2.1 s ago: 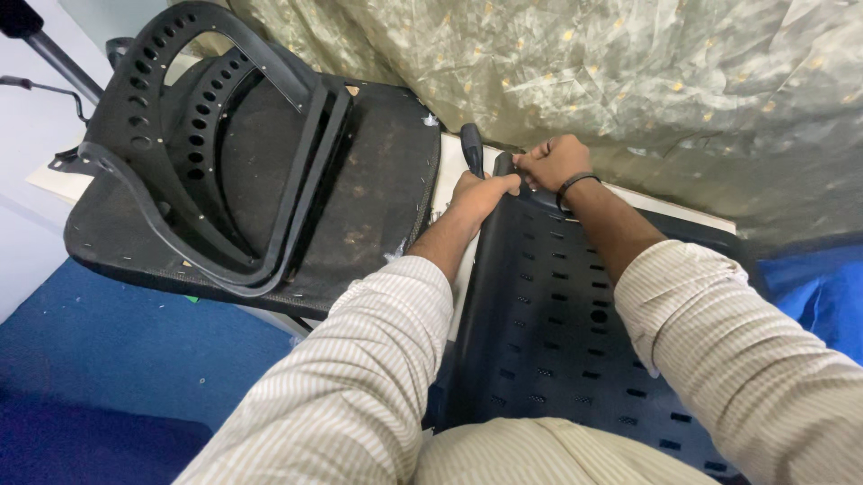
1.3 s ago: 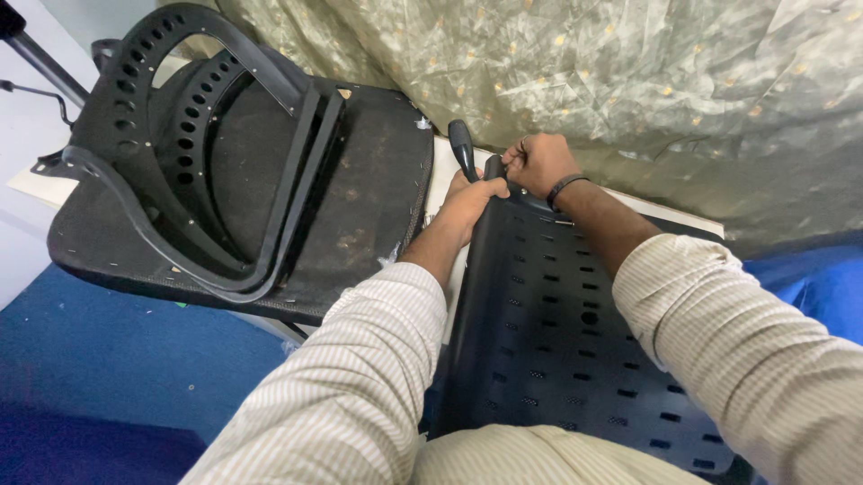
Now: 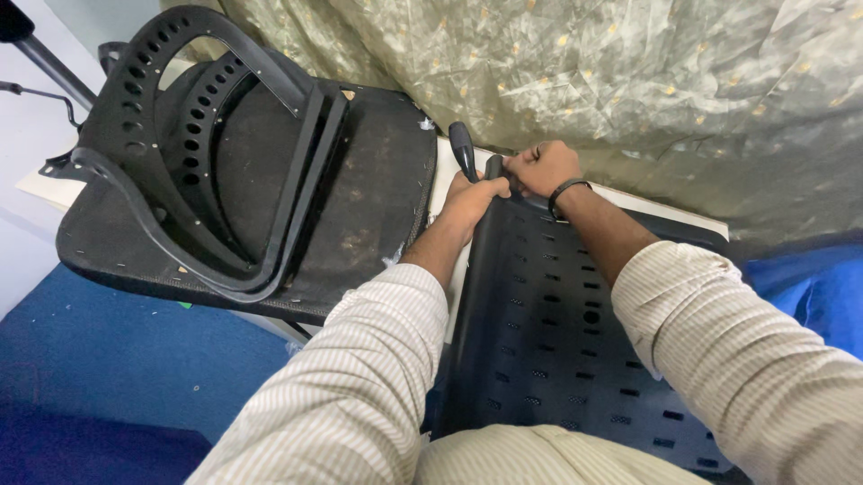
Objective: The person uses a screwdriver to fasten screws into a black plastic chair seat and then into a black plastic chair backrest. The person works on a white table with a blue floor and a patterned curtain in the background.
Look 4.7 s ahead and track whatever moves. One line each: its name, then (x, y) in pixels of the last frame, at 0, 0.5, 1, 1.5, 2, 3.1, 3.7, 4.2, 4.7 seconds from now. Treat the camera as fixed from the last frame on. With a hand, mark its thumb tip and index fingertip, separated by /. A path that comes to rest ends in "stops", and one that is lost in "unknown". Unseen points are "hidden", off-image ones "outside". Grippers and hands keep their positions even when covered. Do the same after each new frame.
black-handled screwdriver: (468, 166) (467, 167) (470, 167) (475, 166) (484, 168) (489, 169) stops
silver screw: hidden (510, 165) (513, 165) (514, 169) hidden (532, 163) (531, 168) (531, 172) hidden
left hand: (505, 191)/(499, 189) (505, 190)/(497, 186) (507, 188)/(490, 179) (512, 191)/(500, 187) (522, 194)/(513, 190) stops
right hand: (512, 164)/(519, 168) (515, 153)/(518, 153) (517, 156)/(519, 151) (518, 169)/(517, 157) (530, 170)/(532, 164) (533, 168)/(534, 162) (532, 166)/(531, 163) (532, 172)/(531, 162) (535, 173)/(531, 171)

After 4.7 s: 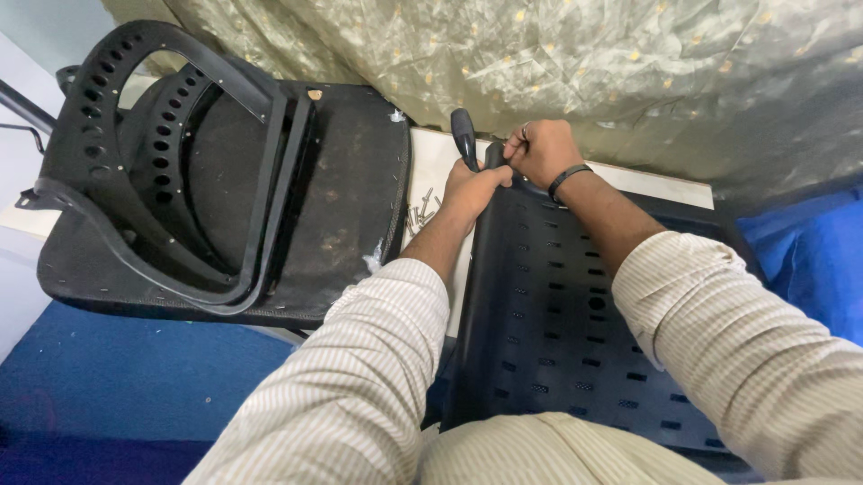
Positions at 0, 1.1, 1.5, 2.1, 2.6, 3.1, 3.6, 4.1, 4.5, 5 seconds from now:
black-handled screwdriver: (469, 155) (464, 155) (466, 157) (470, 158) (466, 159) (462, 160) (468, 161) (420, 141) (403, 171) (438, 228)
black perforated plastic chair panel: (592, 310) (585, 308) (588, 311) (589, 314) (585, 310) (582, 306) (581, 301) (595, 330) stops
silver screw: hidden hidden (509, 155) (507, 150) (510, 158) (508, 157) (512, 149) (470, 129) (442, 179) hidden
left hand: (508, 178)/(489, 173) (505, 177)/(496, 177) (506, 179)/(494, 183) (510, 182)/(492, 182) (506, 179)/(495, 178) (501, 175)/(492, 170) (507, 160)/(504, 170) (458, 114)/(443, 136) (442, 166)/(427, 167) (447, 254)/(437, 247)
right hand: (515, 152)/(511, 150) (508, 153)/(514, 158) (518, 152)/(510, 148) (511, 153)/(510, 145) (518, 148)/(510, 148) (515, 147)/(509, 145) (509, 132)/(515, 126) (462, 131)/(473, 121) (441, 186)/(457, 163) (519, 238)/(529, 236)

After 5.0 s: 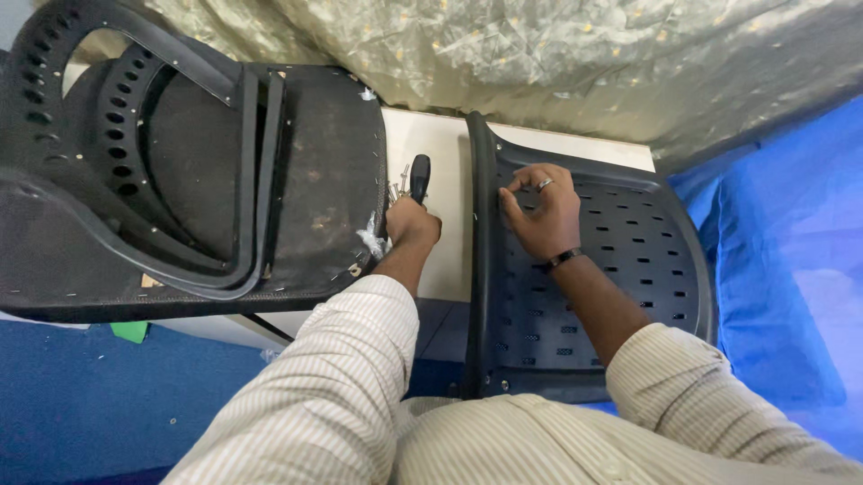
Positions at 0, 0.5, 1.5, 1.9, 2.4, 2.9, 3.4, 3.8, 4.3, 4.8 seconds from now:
black-handled screwdriver: (418, 193) (403, 161) (556, 70) (539, 77) (532, 85) (537, 88) (539, 84) (547, 86) (539, 82) (530, 81)
black perforated plastic chair panel: (588, 272) (588, 272) (558, 243) (563, 240) (562, 243) stops
left hand: (428, 218)/(418, 212) (419, 181)/(404, 179) (480, 115)/(473, 107) (472, 117)/(477, 118) (476, 116)/(481, 116) (477, 117)/(482, 117) (476, 115)/(480, 116) (475, 115)/(479, 117) (474, 119)/(478, 122) (477, 129)/(469, 134)
right hand: (505, 192)/(515, 188) (526, 194)/(538, 189) (571, 41)/(600, 23) (544, 57)/(570, 39) (536, 65)/(561, 45) (542, 66)/(567, 47) (548, 61)/(574, 46) (561, 63)/(589, 50) (548, 56)/(574, 41) (542, 67)/(548, 48)

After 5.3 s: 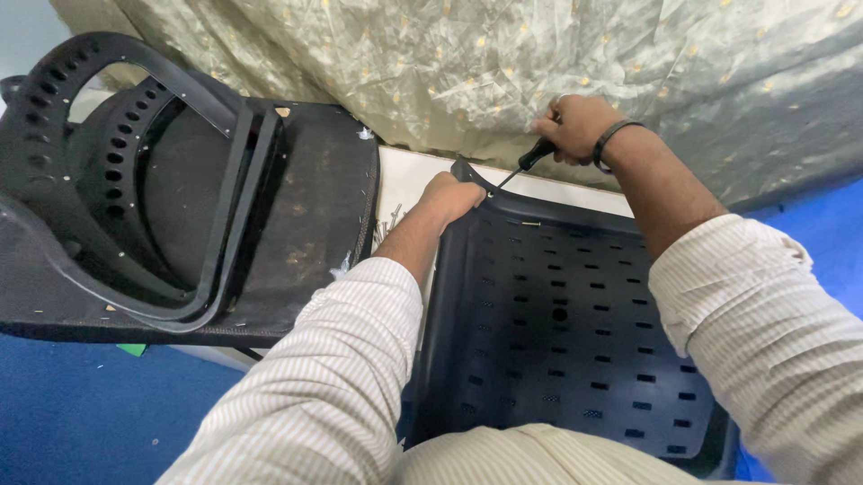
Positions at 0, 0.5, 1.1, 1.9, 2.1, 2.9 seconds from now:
black-handled screwdriver: (531, 158) (530, 156) (527, 162) (525, 157) (523, 160) (520, 139)
black perforated plastic chair panel: (560, 319) (562, 317) (570, 318) (565, 315) (562, 319) (559, 302)
left hand: (479, 198)/(468, 202) (484, 198)/(464, 195) (486, 208)/(464, 158) (480, 216)/(468, 181) (478, 224)/(471, 189) (523, 166)/(507, 128)
right hand: (539, 124)/(554, 135) (547, 157)/(543, 138) (541, 106)/(553, 106) (539, 139)/(547, 97) (539, 132)/(549, 100) (510, 126)/(525, 114)

